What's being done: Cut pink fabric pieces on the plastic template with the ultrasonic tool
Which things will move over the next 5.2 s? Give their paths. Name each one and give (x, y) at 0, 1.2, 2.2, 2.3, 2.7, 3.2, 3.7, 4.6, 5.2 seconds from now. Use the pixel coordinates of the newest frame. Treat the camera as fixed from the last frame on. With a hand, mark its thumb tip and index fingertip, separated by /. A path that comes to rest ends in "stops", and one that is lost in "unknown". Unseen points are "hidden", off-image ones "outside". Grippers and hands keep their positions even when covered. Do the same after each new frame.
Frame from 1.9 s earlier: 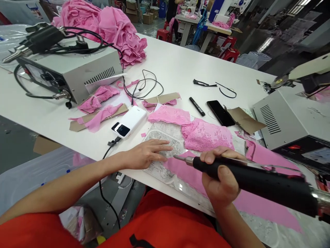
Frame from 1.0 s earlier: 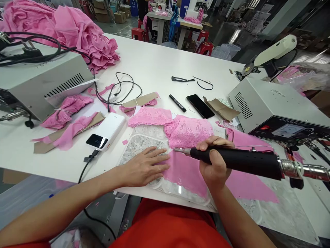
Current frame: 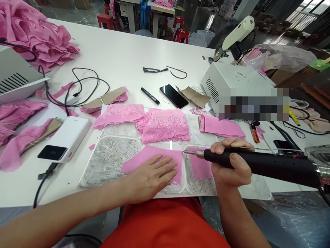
black ultrasonic hand tool: (266, 165) (266, 165) (263, 164) (253, 161) (240, 158) (227, 155) (219, 153) (191, 153) (182, 152)
left hand: (169, 182)/(178, 172) (178, 176)/(182, 163) (163, 176)/(168, 162) (152, 172)/(159, 159) (141, 172)/(149, 160) (137, 176)/(145, 164) (134, 178)/(143, 166) (121, 189)/(131, 175) (122, 189)/(131, 175)
right hand: (230, 156)/(233, 149) (232, 155)/(234, 148) (228, 154)/(231, 147) (221, 153)/(225, 146) (209, 151)/(212, 146) (198, 148)/(201, 143) (191, 146)/(194, 142) (164, 147)/(168, 141) (159, 149)/(163, 145)

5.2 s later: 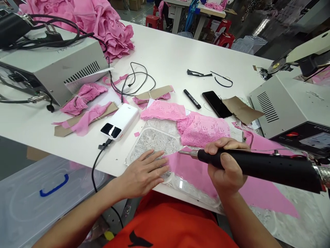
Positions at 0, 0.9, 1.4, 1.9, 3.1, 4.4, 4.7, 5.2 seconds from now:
black ultrasonic hand tool: (260, 166) (252, 173) (292, 180) outside outside outside outside outside
left hand: (161, 178)/(170, 168) (160, 181)/(167, 170) (155, 173)/(166, 167) (229, 192)/(236, 186) (248, 211)/(249, 200) (249, 219)/(249, 207) (249, 196)/(252, 188) (233, 180)/(235, 172)
right hand: (222, 154)/(227, 151) (214, 157)/(218, 151) (245, 164)/(249, 156) outside outside outside outside outside

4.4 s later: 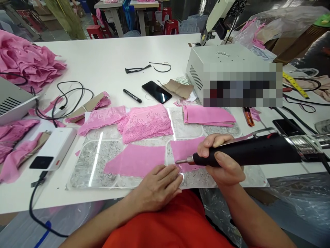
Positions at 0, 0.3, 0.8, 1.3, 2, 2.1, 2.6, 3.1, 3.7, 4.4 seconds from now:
black ultrasonic hand tool: (250, 152) (282, 148) (261, 143) (282, 142) (276, 141) (298, 144) (296, 145) (324, 153) (320, 157) outside
left hand: (182, 190)/(184, 179) (175, 171)/(179, 162) (171, 160)/(175, 151) (171, 159)/(175, 151) (170, 158)/(175, 151) (170, 158)/(175, 151) (170, 158)/(175, 151) (171, 158)/(177, 149) stops
right hand: (216, 154)/(215, 148) (243, 142)/(246, 136) (226, 136)/(231, 130) (244, 133)/(248, 130) (244, 132)/(249, 130) (258, 133)/(262, 130) (261, 133)/(264, 131) (280, 138)/(284, 136) (279, 142)/(282, 140) (294, 149)/(299, 145)

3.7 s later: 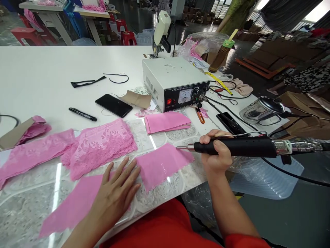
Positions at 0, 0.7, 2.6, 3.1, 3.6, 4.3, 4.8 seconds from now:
black ultrasonic hand tool: (240, 147) (253, 150) (262, 159) (205, 171) stops
pink lined fabric panel: (162, 165) (162, 165) (154, 154) (142, 171) (106, 192) (96, 209) (72, 195)
left hand: (137, 182)/(143, 167) (136, 182)/(142, 167) (195, 158)/(193, 156) (118, 158)/(119, 164) (54, 206)/(54, 211) outside/(47, 237) outside
right hand: (215, 142)/(217, 139) (224, 145)/(227, 141) (241, 147)/(241, 144) (196, 191)/(197, 184) (137, 201)/(133, 200) (125, 220)/(120, 217) (78, 182)/(100, 181)

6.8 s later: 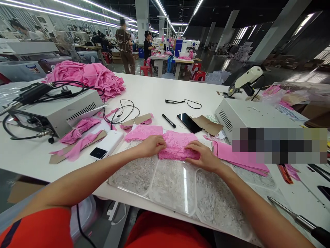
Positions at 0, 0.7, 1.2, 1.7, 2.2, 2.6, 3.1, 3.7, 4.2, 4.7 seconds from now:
sheer pink lace piece: (178, 146) (164, 172) (162, 179) (162, 179) (162, 179) (162, 179) (160, 178) (224, 192) (218, 195) (218, 195)
left hand: (164, 145)/(163, 150) (141, 173)/(136, 181) (163, 156)/(163, 159) (161, 153)/(161, 157) (172, 152)/(168, 153) (184, 151)/(180, 149) (171, 148)/(174, 151) (177, 156)/(175, 158) (175, 159)/(176, 159) (174, 160)/(173, 162)
right hand: (185, 158)/(184, 149) (182, 183)/(177, 187) (182, 159)/(179, 158) (179, 158)/(177, 157) (175, 146)/(172, 145) (188, 144)/(184, 142) (180, 171)/(178, 170) (240, 180)/(234, 177) (197, 161)/(192, 158) (189, 167)/(188, 158)

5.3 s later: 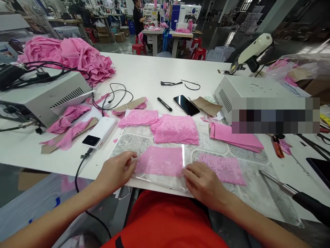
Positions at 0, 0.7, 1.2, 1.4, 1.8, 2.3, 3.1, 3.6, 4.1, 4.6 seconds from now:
sheer pink lace piece: (222, 168) (223, 166) (225, 164) (229, 166) (220, 155) (230, 166) (223, 172) stops
sheer pink lace piece: (161, 161) (171, 163) stops
plain pink fabric piece: hidden hidden hidden hidden hidden hidden hidden (234, 131) (230, 131) (235, 147)
left hand: (136, 160)/(137, 160) (199, 169)/(206, 164) (199, 151)/(199, 155) (201, 145)/(198, 150) (204, 143)/(204, 143) (216, 176)/(212, 177) (211, 196)/(223, 184) (221, 134)/(221, 133) (222, 128)/(218, 130) (222, 146)/(219, 149)
right hand: (188, 173)/(183, 176) (244, 176)/(246, 180) (197, 171)/(195, 171) (196, 160)/(195, 163) (260, 145)/(256, 147) (265, 177)/(265, 176) (251, 188)/(241, 180) (248, 137)/(242, 134) (239, 137)/(236, 133) (250, 157)/(243, 155)

